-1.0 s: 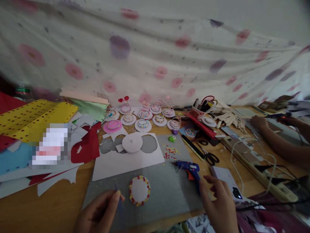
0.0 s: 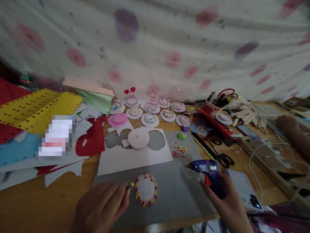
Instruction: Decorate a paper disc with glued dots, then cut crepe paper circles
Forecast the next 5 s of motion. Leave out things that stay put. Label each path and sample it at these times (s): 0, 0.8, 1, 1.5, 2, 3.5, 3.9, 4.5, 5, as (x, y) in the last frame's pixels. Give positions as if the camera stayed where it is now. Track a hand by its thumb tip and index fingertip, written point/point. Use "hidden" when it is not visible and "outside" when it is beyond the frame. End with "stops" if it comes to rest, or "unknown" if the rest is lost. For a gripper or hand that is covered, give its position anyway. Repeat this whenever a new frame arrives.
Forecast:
blue hot glue gun: (208, 168) (193, 169) (187, 172) (182, 179) (182, 181) (182, 181) (183, 181) (194, 164) (197, 168)
blue tweezers: (126, 189) (141, 203) (138, 208) (137, 211) (136, 213) (138, 211) (138, 211) (129, 200) (136, 214)
tiny yellow star-shaped dot: (133, 184) (147, 195) (146, 197) (145, 201) (145, 204) (146, 204) (146, 204) (131, 186) (129, 175)
left hand: (127, 188)/(127, 192) (136, 200)/(137, 217) (134, 203)/(137, 219) (130, 210)/(133, 223) (130, 212)/(134, 220) (132, 207)/(134, 218) (132, 208)/(135, 218) (128, 201)/(131, 214) (132, 189)/(136, 206)
right hand: (203, 179)/(210, 175) (186, 182)/(194, 171) (181, 185)/(187, 175) (177, 191)/(184, 182) (176, 193)/(182, 188) (180, 192)/(184, 182) (179, 194)/(184, 186) (185, 174)/(195, 174) (190, 187)/(197, 176)

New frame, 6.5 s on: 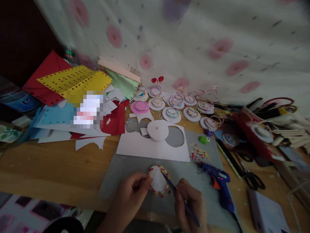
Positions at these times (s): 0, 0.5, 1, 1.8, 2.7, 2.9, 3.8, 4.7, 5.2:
blue tweezers: (180, 198) (176, 193) (176, 193) (175, 192) (176, 191) (177, 191) (176, 189) (183, 199) (241, 201)
left hand: (153, 176)/(153, 181) (156, 176)/(156, 182) (155, 176)/(156, 181) (157, 176)/(157, 183) (156, 176)/(157, 181) (155, 177)/(156, 183) (156, 175)/(156, 181) (154, 176)/(155, 183) (148, 168)/(149, 178)
right hand: (176, 192)/(178, 205) (174, 190)/(172, 190) (173, 191)/(171, 189) (172, 190)/(171, 185) (174, 189)/(174, 183) (174, 189)/(174, 184) (175, 185)/(173, 183) (184, 195)/(180, 192) unknown

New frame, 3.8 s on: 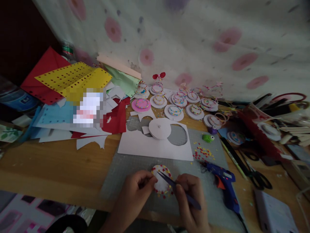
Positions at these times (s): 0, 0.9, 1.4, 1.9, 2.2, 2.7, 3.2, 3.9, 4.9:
blue tweezers: (180, 190) (187, 201) (250, 204) outside (248, 160) (231, 152) (224, 153) (227, 154) (217, 149)
left hand: (158, 176)/(159, 181) (157, 176)/(158, 184) (150, 168)/(152, 178) (121, 170)/(119, 173) (123, 171)/(121, 172) (125, 172)/(124, 174) (125, 172)/(124, 174) (122, 168)/(124, 173) (129, 174)/(131, 178)
right hand: (179, 186)/(177, 184) (189, 197)/(184, 194) unknown

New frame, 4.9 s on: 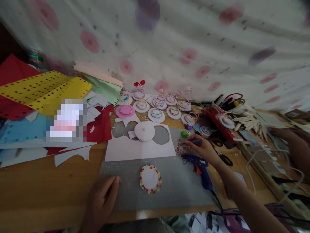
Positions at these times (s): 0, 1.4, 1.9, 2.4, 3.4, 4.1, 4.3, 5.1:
blue hot glue gun: (200, 164) (200, 164) (200, 164) (200, 164) (200, 164) (200, 164) (200, 164) (207, 162)
blue tweezers: (192, 142) (180, 199) (185, 202) (190, 205) (193, 210) (153, 206) (150, 208) (132, 211)
tiny red star-shaped dot: (182, 144) (151, 181) (141, 191) (145, 192) (152, 193) (143, 180) (140, 179) (134, 177)
left hand: (119, 180)/(122, 184) (139, 191)/(144, 185) (136, 192)/(142, 198) (138, 189)/(145, 196) (147, 192)/(152, 204) (149, 192)/(148, 215) (148, 184)/(149, 209) (138, 190)/(131, 225)
right hand: (187, 141)/(189, 141) (183, 200)/(185, 206) unknown

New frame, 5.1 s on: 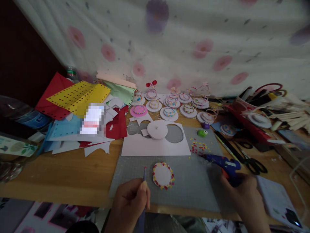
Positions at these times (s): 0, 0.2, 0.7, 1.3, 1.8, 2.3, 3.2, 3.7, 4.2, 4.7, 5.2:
blue hot glue gun: (228, 164) (232, 164) (225, 174) (220, 172) (220, 172) (222, 172) (219, 168) (206, 165) stops
blue tweezers: (143, 197) (153, 188) (165, 195) (165, 194) (166, 195) (166, 194) (153, 202) (171, 199) (191, 189) (180, 179) (176, 177)
tiny red star-shaped dot: (145, 168) (153, 171) (167, 179) (167, 178) (168, 179) (168, 178) (151, 170) (161, 175) (187, 172) (163, 168) (160, 168)
left hand: (148, 179)/(143, 210) (158, 184)/(149, 219) (166, 195)/(159, 229) (164, 193)/(159, 228) (163, 195)/(159, 227) (162, 193)/(160, 226) (153, 178)/(156, 206) (168, 184)/(184, 205) (156, 181)/(168, 186) (158, 172)/(160, 179) (161, 173)/(162, 177)
right hand: (219, 171)/(231, 174) (216, 174)/(226, 172) (210, 183)/(219, 183) (207, 182)/(214, 180) (208, 183)/(217, 182) (210, 183)/(217, 178) (218, 177)/(229, 175) (178, 202)/(166, 213) (194, 187)/(191, 202) (176, 178)/(179, 190) (171, 176)/(176, 189)

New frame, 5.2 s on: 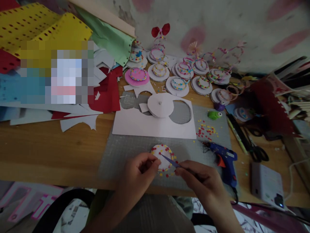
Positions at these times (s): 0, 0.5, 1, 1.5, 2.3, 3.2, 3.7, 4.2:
blue tweezers: (181, 168) (181, 169) (182, 170) (183, 173) (204, 152) (182, 144) stops
tiny red star-shaped dot: (160, 153) (159, 154) (160, 155) (166, 154) stops
right hand: (176, 167)/(179, 181) (175, 168)/(181, 184) (177, 170)/(182, 186) (176, 173)/(183, 189) (199, 151)/(192, 150) (179, 146)/(177, 148) stops

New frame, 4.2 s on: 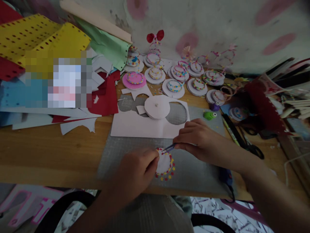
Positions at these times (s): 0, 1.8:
blue tweezers: (177, 145) (223, 132)
right hand: (174, 146)/(173, 148) (223, 132)/(218, 133)

